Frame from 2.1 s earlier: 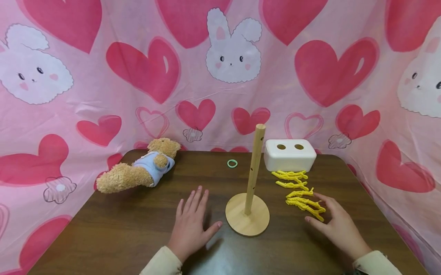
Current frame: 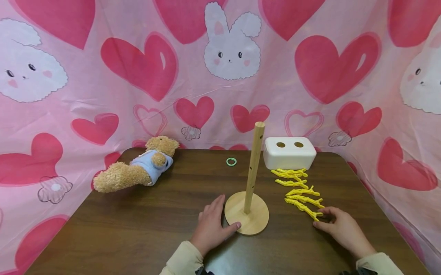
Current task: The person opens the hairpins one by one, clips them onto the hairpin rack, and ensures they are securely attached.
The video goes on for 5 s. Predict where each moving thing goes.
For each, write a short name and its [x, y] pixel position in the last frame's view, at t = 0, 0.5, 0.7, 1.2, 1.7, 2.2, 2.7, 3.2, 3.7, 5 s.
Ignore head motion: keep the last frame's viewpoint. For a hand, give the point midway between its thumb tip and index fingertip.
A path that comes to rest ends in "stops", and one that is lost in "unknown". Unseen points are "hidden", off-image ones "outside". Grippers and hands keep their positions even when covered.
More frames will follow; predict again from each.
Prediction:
yellow hair clip: [304, 208] [295, 210] [290, 211] [280, 213] [272, 213] [264, 213] [262, 211] [257, 211] [257, 212] [250, 211]
left hand: [232, 211] [236, 217] stops
right hand: [318, 220] [309, 223] [304, 224] [293, 225] [286, 225] [278, 225] [274, 221] [270, 217] [269, 217] [262, 215]

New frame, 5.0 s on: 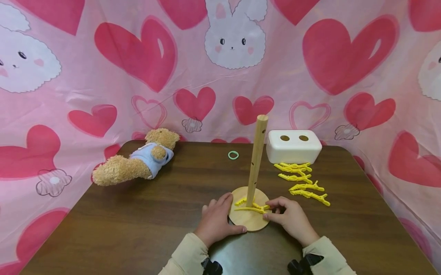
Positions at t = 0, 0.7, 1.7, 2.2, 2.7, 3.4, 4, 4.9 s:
yellow hair clip: [311, 195] [311, 195] [311, 195] [311, 195] [308, 195] [305, 196] [291, 201] [279, 204]
right hand: [264, 212] [266, 213] [302, 195] [321, 192] [324, 199] [321, 202] [306, 208] [293, 211]

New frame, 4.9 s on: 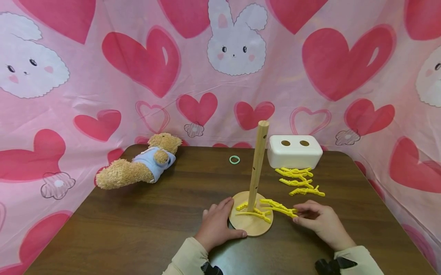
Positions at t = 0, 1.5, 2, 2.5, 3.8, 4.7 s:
yellow hair clip: [280, 208] [263, 209] [263, 209] [263, 208] [256, 209] [256, 209]
right hand: [294, 215] [278, 216] [277, 215] [277, 214] [269, 214] [275, 209]

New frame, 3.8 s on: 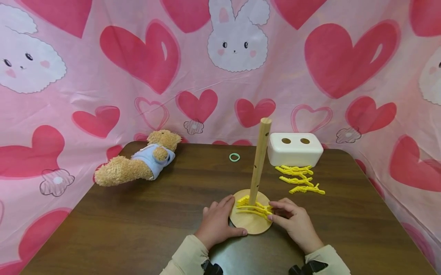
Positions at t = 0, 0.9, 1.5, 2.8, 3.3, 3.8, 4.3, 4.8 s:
yellow hair clip: [308, 189] [308, 189] [308, 189] [308, 189] [305, 191] [300, 192] [290, 193] [284, 196]
right hand: [269, 212] [275, 207] [288, 198] [321, 189] [321, 196] [314, 196] [306, 202] [302, 205]

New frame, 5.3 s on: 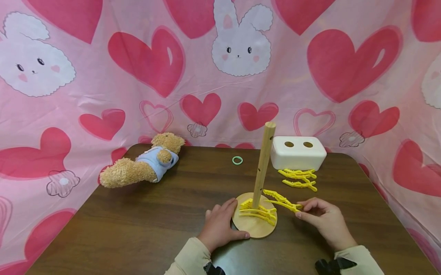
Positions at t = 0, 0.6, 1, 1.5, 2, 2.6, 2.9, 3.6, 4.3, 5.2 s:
yellow hair clip: [282, 201] [277, 205] [270, 208] [266, 207] [263, 205] stops
right hand: [301, 213] [296, 217] [290, 218] [286, 218] [284, 218] [279, 216] [278, 215] [284, 204] [307, 194] [314, 192]

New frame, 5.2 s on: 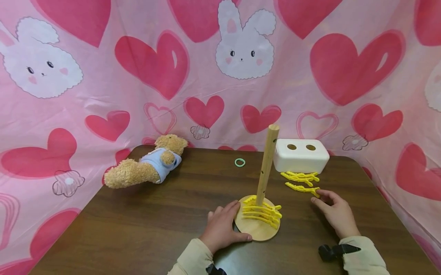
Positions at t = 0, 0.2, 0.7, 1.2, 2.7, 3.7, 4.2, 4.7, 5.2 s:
yellow hair clip: [303, 189] [302, 191] [300, 195] [300, 199] [304, 204] [300, 194] [300, 194] [290, 198] [289, 196]
right hand: [317, 195] [318, 197] [316, 205] [317, 204] [324, 206] [311, 205] [313, 203] [305, 205] [305, 203]

